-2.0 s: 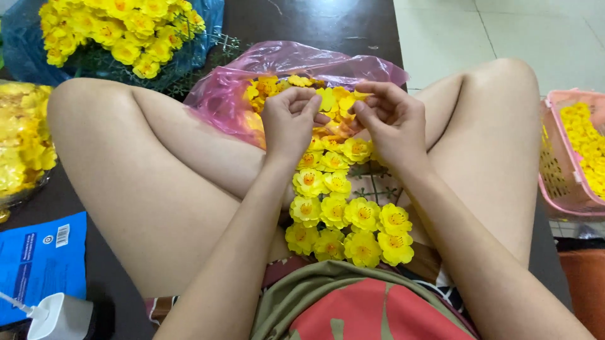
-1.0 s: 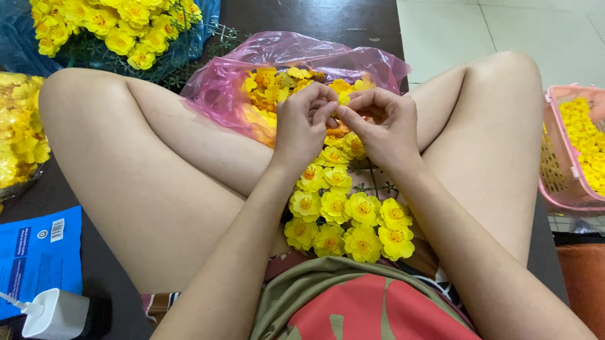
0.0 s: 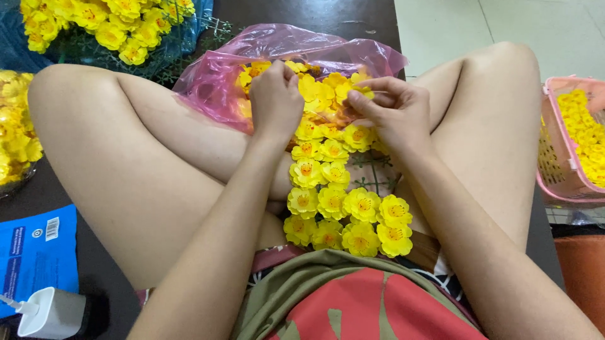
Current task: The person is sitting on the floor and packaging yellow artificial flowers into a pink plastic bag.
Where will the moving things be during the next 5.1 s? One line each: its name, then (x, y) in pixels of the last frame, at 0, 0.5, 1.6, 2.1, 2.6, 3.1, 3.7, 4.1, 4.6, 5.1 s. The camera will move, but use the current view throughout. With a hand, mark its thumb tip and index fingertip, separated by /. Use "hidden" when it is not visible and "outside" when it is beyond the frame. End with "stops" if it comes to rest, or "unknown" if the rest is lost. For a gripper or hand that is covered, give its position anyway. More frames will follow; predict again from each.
small yellow fabric blossom: (363, 93) (368, 86) (354, 88) (371, 66) (356, 81) (353, 88) (351, 90) (351, 78) (329, 96) (324, 97)
flat yellow petal layer: hidden (308, 70) (331, 100) (322, 96) (326, 94) (327, 96) (327, 97) (319, 93) stops
left hand: (293, 78)/(295, 82) (302, 70)/(294, 67) (335, 100)/(331, 102) (311, 94)/(310, 107) (327, 87)/(311, 81) (323, 99)/(315, 93) (316, 94)/(316, 91) (304, 99)/(296, 85) (311, 98)/(305, 90) (317, 96)/(317, 87)
right hand: (354, 99)/(356, 87) (357, 96)/(365, 79) (351, 104)/(355, 80) (360, 85)/(370, 59) (337, 97)/(355, 68) (335, 108)/(351, 79) (332, 114)/(350, 82) (341, 98)/(347, 73) (326, 104)/(325, 89) (326, 111)/(327, 100)

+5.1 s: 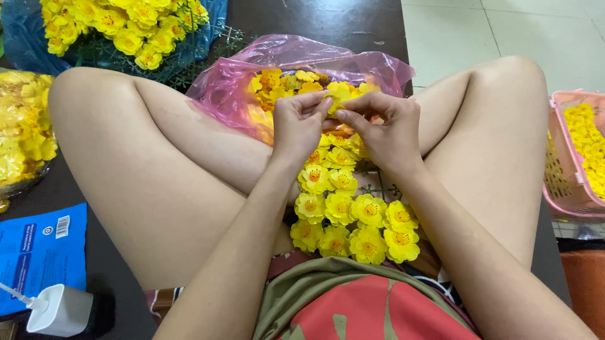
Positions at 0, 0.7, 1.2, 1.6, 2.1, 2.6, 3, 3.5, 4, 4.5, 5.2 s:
small yellow fabric blossom: (338, 101) (340, 105) (344, 105) (352, 103) (392, 90) (357, 102) (355, 102) (353, 105) (354, 107) (358, 102) (360, 103)
left hand: (331, 99)/(331, 91) (331, 103)/(341, 91) (334, 106)/(348, 92) (337, 101)/(339, 87) (339, 106)/(340, 96) (346, 85)/(340, 81) (351, 88)/(346, 84) (350, 94)/(352, 86) (350, 98)/(354, 92) (348, 94)/(355, 92) (344, 93)/(352, 99)
right hand: (340, 114)/(342, 104) (342, 111)/(345, 104) (344, 103)/(359, 100) (348, 109)/(348, 99) (391, 88)/(392, 73) (357, 106)/(360, 94) (359, 107)/(360, 93) (360, 106)/(358, 96) (359, 107)/(362, 100) (360, 96)/(370, 91) (345, 107)/(354, 96)

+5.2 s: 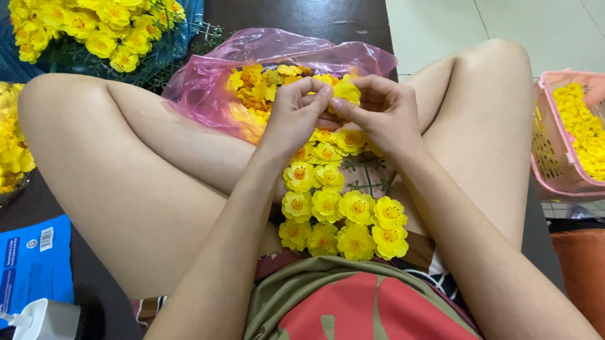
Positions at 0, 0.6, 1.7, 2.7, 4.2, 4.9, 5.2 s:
pink plastic bag of petals: (275, 75) (275, 75) (275, 75) (275, 75) (275, 75) (275, 75) (292, 85)
sprig of yellow artificial flowers: (340, 195) (344, 197) (336, 174) (333, 175) (331, 177) (338, 153) (353, 140)
small yellow fabric blossom: (345, 95) (383, 79) (335, 110) (335, 113) (340, 111) (355, 92) (361, 97)
left hand: (328, 86)/(337, 92) (384, 175)/(386, 166) (329, 109)/(329, 97) (334, 105)/(330, 96) (334, 108)/(335, 102) (238, 76)/(190, 40) (231, 101)/(197, 76)
right hand: (330, 100)/(339, 89) (374, 77)/(389, 71) (336, 115)/(340, 102) (341, 116)/(340, 111) (334, 113)/(350, 110) (339, 114)/(360, 101) (353, 110)/(371, 107)

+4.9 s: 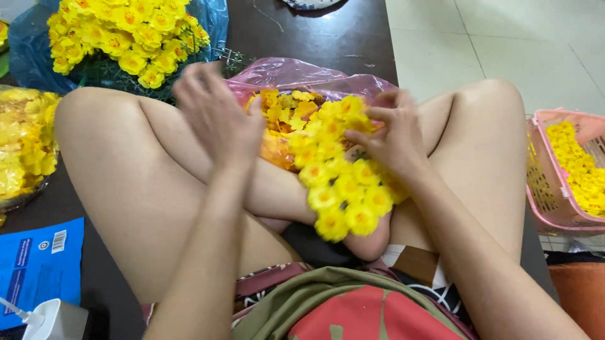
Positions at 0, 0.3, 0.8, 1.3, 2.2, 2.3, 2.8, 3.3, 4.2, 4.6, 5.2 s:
pink plastic bag of petals: (298, 104) (304, 108) (306, 121) (295, 119) (284, 118) (284, 116) (286, 118) (284, 119) (301, 110) (290, 101) (314, 110)
sprig of yellow artificial flowers: (342, 170) (356, 159) (354, 165) (346, 173) (348, 175) (348, 172) (344, 165) (341, 164) (332, 175) (325, 118) (356, 104)
small yellow fabric blossom: (359, 115) (365, 120) (364, 126) (354, 135) (361, 137) (359, 134) (359, 133) (357, 135) (349, 123) (353, 65) (394, 60)
left hand: (254, 98)/(216, 66) (245, 119)/(216, 96) (252, 128)/(251, 129) (276, 181)/(258, 154) (283, 217)/(277, 197) (318, 210)/(307, 202) (441, 268)/(428, 240) (420, 288)/(418, 264) (258, 101)/(244, 104) (236, 41)/(248, 33) (243, 34)/(251, 31)
right hand: (345, 135)/(364, 124) (357, 132)/(373, 130) (357, 138)/(373, 135) (347, 144)/(362, 144) (358, 147)/(371, 144) (356, 143)/(367, 142) (353, 141)/(367, 137) (353, 141)/(374, 146) (347, 133)/(358, 133) (348, 74)/(350, 83) (385, 59)/(383, 71)

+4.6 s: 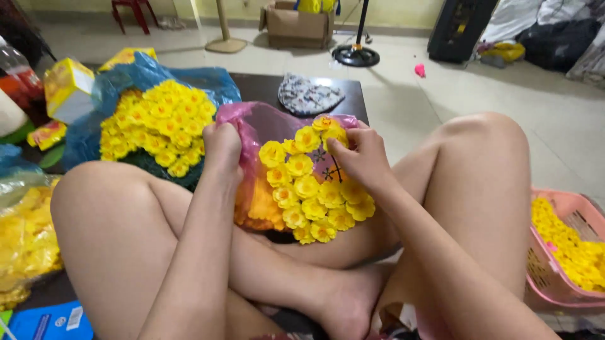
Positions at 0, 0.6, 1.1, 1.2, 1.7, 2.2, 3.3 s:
pink plastic bag of petals: (274, 165) (294, 159) (290, 166) (293, 158) (307, 141) (302, 128) (278, 169)
sprig of yellow artificial flowers: (314, 183) (338, 168) (342, 180) (346, 168) (359, 154) (353, 135) (352, 160)
small yellow fabric blossom: (335, 138) (365, 131) (373, 132) (379, 123) (406, 107) (403, 95) (384, 131)
left hand: (236, 123)/(246, 117) (240, 117)/(246, 115) (248, 120)/(252, 120) (246, 108)/(251, 108) (247, 94)/(254, 92) (245, 93)/(244, 89) (288, 183)/(282, 178)
right hand: (331, 145)/(334, 152) (357, 131)/(358, 141) (368, 136)/(366, 141) (375, 129)/(374, 134) (398, 105)/(398, 104) (396, 89)/(393, 89) (384, 122)/(378, 138)

